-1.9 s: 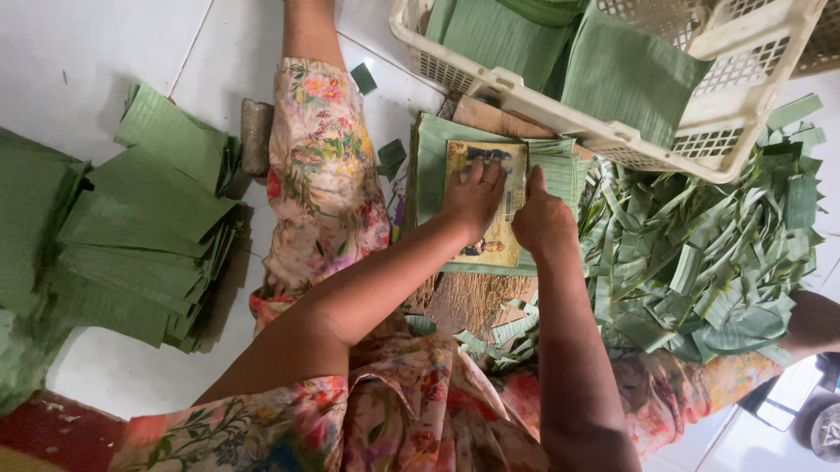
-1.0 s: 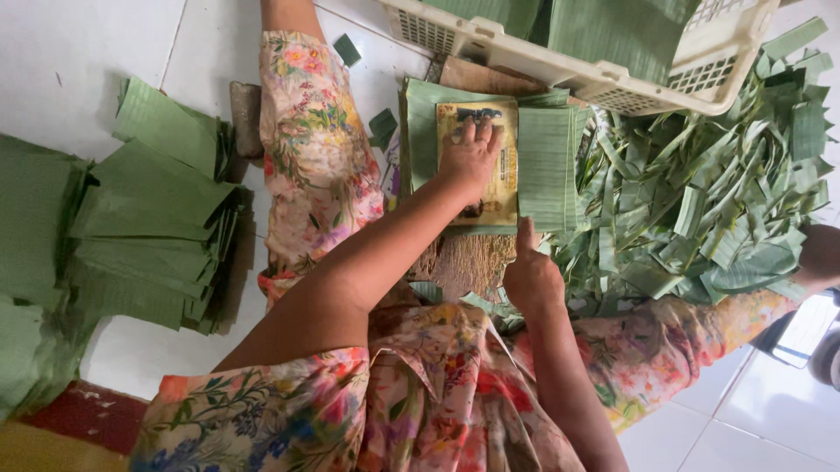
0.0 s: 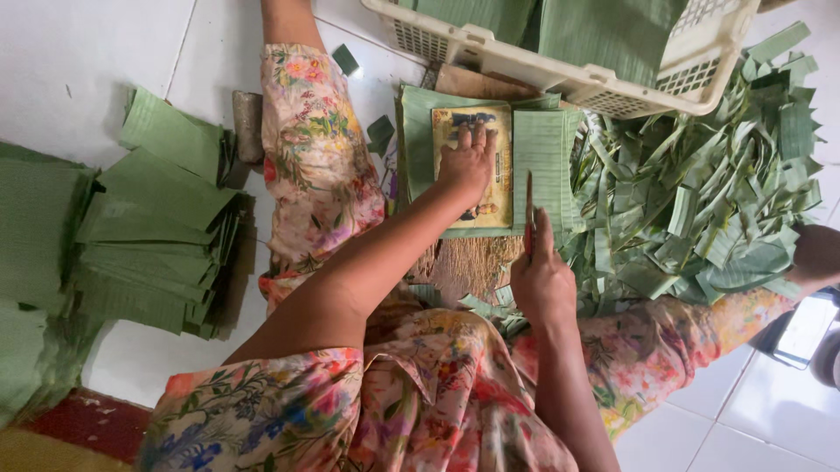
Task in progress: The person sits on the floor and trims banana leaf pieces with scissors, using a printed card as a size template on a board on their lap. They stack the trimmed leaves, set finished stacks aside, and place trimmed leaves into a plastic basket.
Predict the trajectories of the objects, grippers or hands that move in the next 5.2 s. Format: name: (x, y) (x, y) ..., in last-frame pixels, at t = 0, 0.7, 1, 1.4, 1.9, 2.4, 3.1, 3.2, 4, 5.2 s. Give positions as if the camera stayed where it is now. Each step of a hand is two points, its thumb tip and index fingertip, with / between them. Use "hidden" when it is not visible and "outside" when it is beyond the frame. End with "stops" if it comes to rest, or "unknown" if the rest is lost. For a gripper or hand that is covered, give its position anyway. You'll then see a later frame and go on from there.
knife with white and red handle: (529, 220) (517, 175) (516, 154) (515, 137) (516, 204) (514, 289) (517, 176) (518, 177) (513, 136) (476, 298)
left hand: (478, 172)/(494, 130) (481, 170)/(488, 136) (479, 175)/(488, 137) (477, 187)/(486, 138) (478, 193)/(505, 135) (486, 187)/(513, 142) (478, 178)/(485, 137) (479, 177)/(487, 136) (471, 188)/(481, 148) (478, 187)/(482, 140)
right hand: (527, 256)/(548, 212) (517, 192)/(532, 151) (517, 174)/(533, 133) (516, 155)/(530, 117) (517, 231)/(530, 185) (508, 325)/(526, 285) (517, 202)/(532, 156) (517, 205)/(532, 158) (512, 158)/(528, 121) (501, 286)/(509, 264)

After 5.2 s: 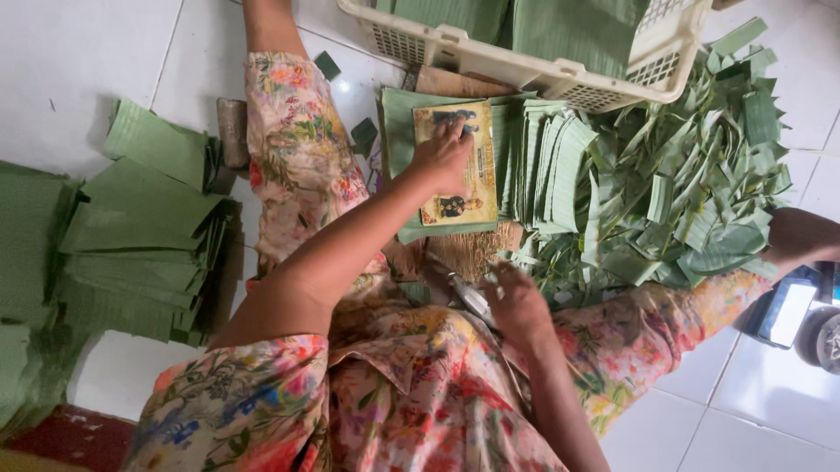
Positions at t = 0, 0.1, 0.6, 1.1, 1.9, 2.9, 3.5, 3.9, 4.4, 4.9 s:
knife with white and red handle: (466, 292) (468, 297) (468, 297) (468, 297) (468, 297) (468, 297) (468, 297) (468, 297) (468, 297) (444, 282)
bundle of narrow banana leaf strips: (553, 165) (553, 165) (547, 162) (547, 164) (554, 181) (544, 222) (246, 206) (110, 201) (161, 171) (161, 169)
left hand: (463, 185)/(465, 140) (472, 151)/(471, 123) (489, 127)/(490, 108) (489, 129)/(490, 113) (571, 151)/(549, 144) (532, 191)/(536, 182) (232, 204)/(216, 190) (92, 202)/(84, 203) (173, 157)/(88, 167) (148, 155)/(63, 125)
right hand: (490, 281)/(497, 259) (543, 237)/(543, 242) (551, 180)/(555, 165) (554, 183)/(555, 168) (565, 177)/(568, 161) (542, 222)/(581, 188) (439, 214)/(440, 176) (509, 230)/(507, 210) (526, 261)/(526, 244) (482, 294)/(481, 264)

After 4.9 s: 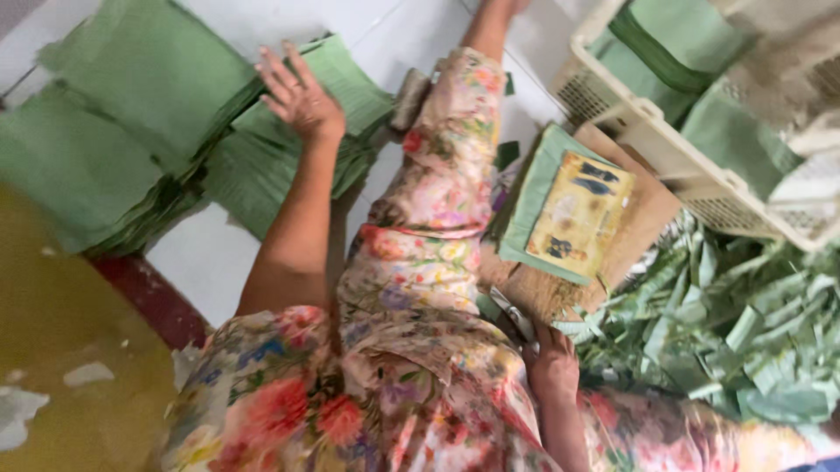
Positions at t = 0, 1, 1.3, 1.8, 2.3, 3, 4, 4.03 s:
yellow printed card: (580, 214) (550, 209) (547, 209) (547, 208) (632, 255) (569, 222) (589, 238) (589, 239)
knife with white and red handle: (516, 319) (655, 332) (638, 315) (628, 317) (642, 335) (657, 331) (609, 320) (609, 321)
stack of square banana leaves: (564, 206) (535, 205) (531, 204) (532, 205) (640, 241) (576, 229) stops
left hand: (316, 89)/(279, 35) (552, 219)/(560, 219) (559, 220)/(566, 220) (556, 220)/(564, 221) (574, 222)/(594, 203) (550, 222)/(530, 179) (556, 274)/(599, 220) (556, 274)/(600, 220)
right hand: (528, 347)/(538, 319) (609, 336)/(626, 333) (591, 321)/(605, 314) (583, 324)/(601, 311) (601, 332)/(631, 327) (616, 330)/(644, 322) (566, 342)/(598, 320) (566, 342)/(598, 320)

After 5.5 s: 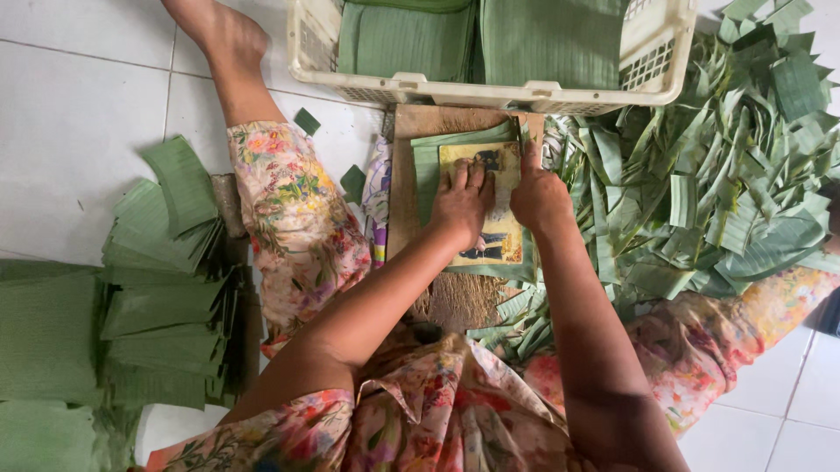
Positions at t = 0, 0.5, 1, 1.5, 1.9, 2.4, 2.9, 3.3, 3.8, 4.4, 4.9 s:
knife with white and red handle: (522, 147) (526, 208) (524, 284) (534, 353) (530, 176) (518, 166) (524, 286) (565, 250) (582, 241) (515, 192) (518, 193)
left hand: (480, 248)/(489, 170) (481, 215)/(490, 165) (479, 237)/(490, 169) (480, 239)/(489, 166) (480, 205)/(486, 164) (471, 249)/(477, 180) (479, 240)/(486, 166) (475, 214)/(466, 169) (419, 192)/(409, 193) (435, 185)/(422, 189) (440, 181)/(425, 174)
right hand: (523, 189)/(538, 141) (527, 251)/(541, 198) (529, 325)/(541, 273) (531, 369)/(547, 330) (526, 208)/(545, 161) (520, 202)/(535, 153) (525, 326)/(543, 279) (562, 276)/(582, 234) (566, 264)/(599, 227) (502, 208)/(527, 169) (505, 210)/(531, 169)

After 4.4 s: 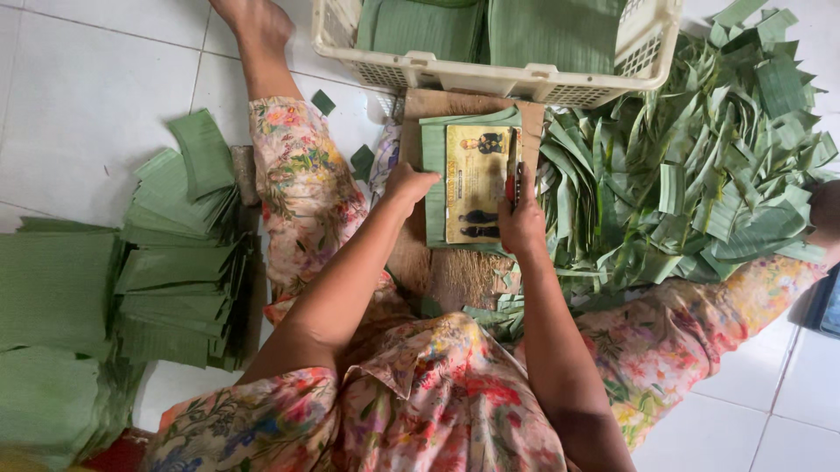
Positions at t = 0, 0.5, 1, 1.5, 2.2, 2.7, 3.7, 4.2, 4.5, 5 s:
yellow printed card: (479, 184) (481, 183) (480, 183) (488, 184) (451, 175) stops
knife with white and red handle: (516, 181) (519, 183) (519, 181) (528, 181) (496, 208) hidden hidden hidden hidden hidden
stack of square banana leaves: (467, 180) (469, 180) (469, 178) (472, 180) (335, 161) (404, 172) (475, 237) (470, 236) stops
left hand: (441, 174)/(428, 178) (446, 169)/(432, 164) (444, 169)/(430, 167) (452, 169)/(436, 161) (294, 197)/(275, 153) (349, 210)/(366, 168) (436, 230)/(430, 232) (434, 230)/(433, 231) (439, 229)/(444, 231) (437, 232)/(440, 231)
right hand: (503, 197)/(528, 160) (506, 198)/(532, 161) (505, 196)/(533, 155) (510, 199)/(539, 165) (485, 243)/(494, 208) (489, 213)/(501, 191) (566, 194)/(551, 195) (710, 259)/(706, 255) (575, 266)/(546, 289) (567, 268)/(526, 261)

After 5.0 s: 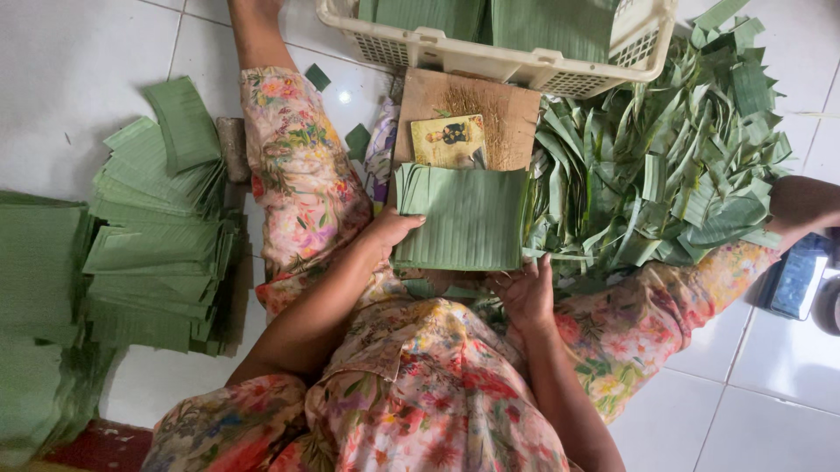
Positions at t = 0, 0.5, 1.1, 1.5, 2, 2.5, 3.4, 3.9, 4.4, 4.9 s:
knife with white and red handle: hidden hidden (476, 195) (476, 195) (476, 195) (476, 195) (476, 195) (476, 195) (476, 195) (491, 182)
stack of square banana leaves: (461, 218) (478, 209) outside outside outside outside stops
stack of large banana leaf sheets: hidden hidden hidden hidden hidden hidden outside outside (14, 244) outside
left hand: (425, 217)/(427, 217) (430, 208)/(432, 199) outside outside (437, 20)/outside (417, 76)/(418, 48) outside outside outside outside
right hand: (550, 254)/(511, 247) (521, 249)/(526, 231) outside (587, 10)/(601, 4) (558, 30)/(557, 26) (533, 184)/(531, 173) unknown

